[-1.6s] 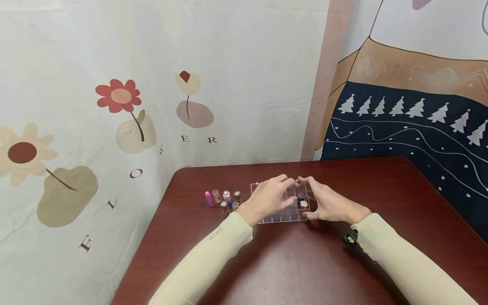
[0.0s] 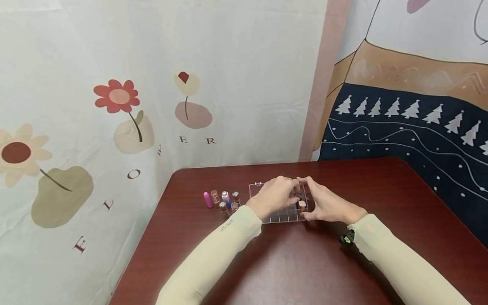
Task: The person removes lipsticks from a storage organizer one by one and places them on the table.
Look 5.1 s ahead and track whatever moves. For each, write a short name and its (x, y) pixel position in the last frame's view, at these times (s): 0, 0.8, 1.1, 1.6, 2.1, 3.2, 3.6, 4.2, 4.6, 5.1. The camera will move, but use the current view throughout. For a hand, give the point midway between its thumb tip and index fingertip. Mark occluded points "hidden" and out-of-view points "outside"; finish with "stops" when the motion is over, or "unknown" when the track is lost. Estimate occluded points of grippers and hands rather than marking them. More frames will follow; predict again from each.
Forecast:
black lipstick with clear cap: (298, 198) (297, 198) (296, 197) (293, 197) (287, 196) (263, 201) (251, 209) (239, 216) (232, 220) (224, 219)
left hand: (292, 197) (290, 195) (291, 195) (289, 196) (282, 195) (258, 199) (243, 204) (230, 211) (223, 216) (214, 216)

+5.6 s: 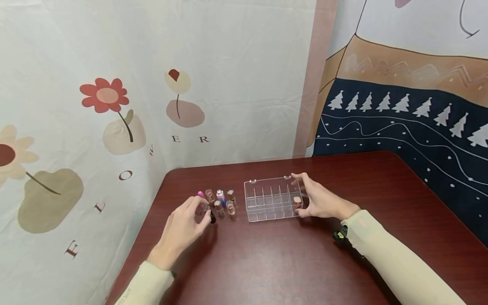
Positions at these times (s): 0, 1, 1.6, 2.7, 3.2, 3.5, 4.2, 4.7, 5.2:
left hand: (200, 211) (201, 205) (201, 204) (232, 192) (259, 191) (271, 192) (282, 195) (291, 200) (291, 202)

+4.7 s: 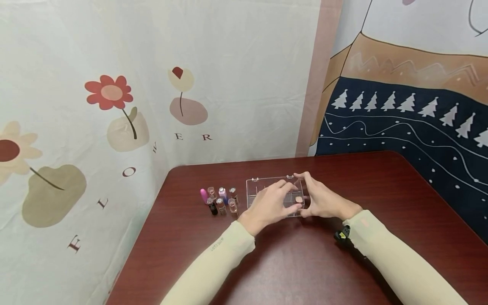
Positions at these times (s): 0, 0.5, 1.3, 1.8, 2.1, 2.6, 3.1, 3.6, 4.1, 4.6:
rose-gold lipstick with shiny top: (299, 202) (299, 202) (298, 200) (297, 198) (296, 198) (295, 197) (292, 197) (286, 196) (279, 195) (270, 194)
left hand: (292, 198) (293, 201) (292, 200) (290, 196) (290, 195) (289, 195) (286, 194) (278, 193) (271, 192) (262, 191)

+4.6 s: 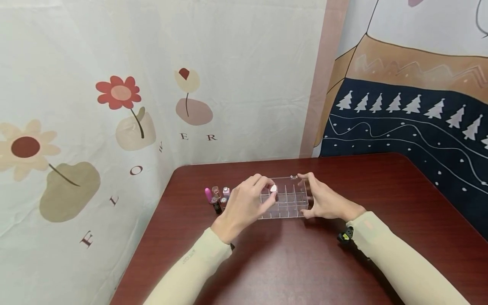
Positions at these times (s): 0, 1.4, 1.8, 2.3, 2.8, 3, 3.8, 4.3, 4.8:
rose-gold lipstick with shiny top: (274, 193) (243, 188) (232, 187) (216, 188) (206, 191) (203, 190) (204, 199) (206, 203) (207, 205)
left hand: (266, 190) (234, 185) (222, 185) (205, 186) (194, 187) (191, 187) (193, 195) (194, 198) (196, 201)

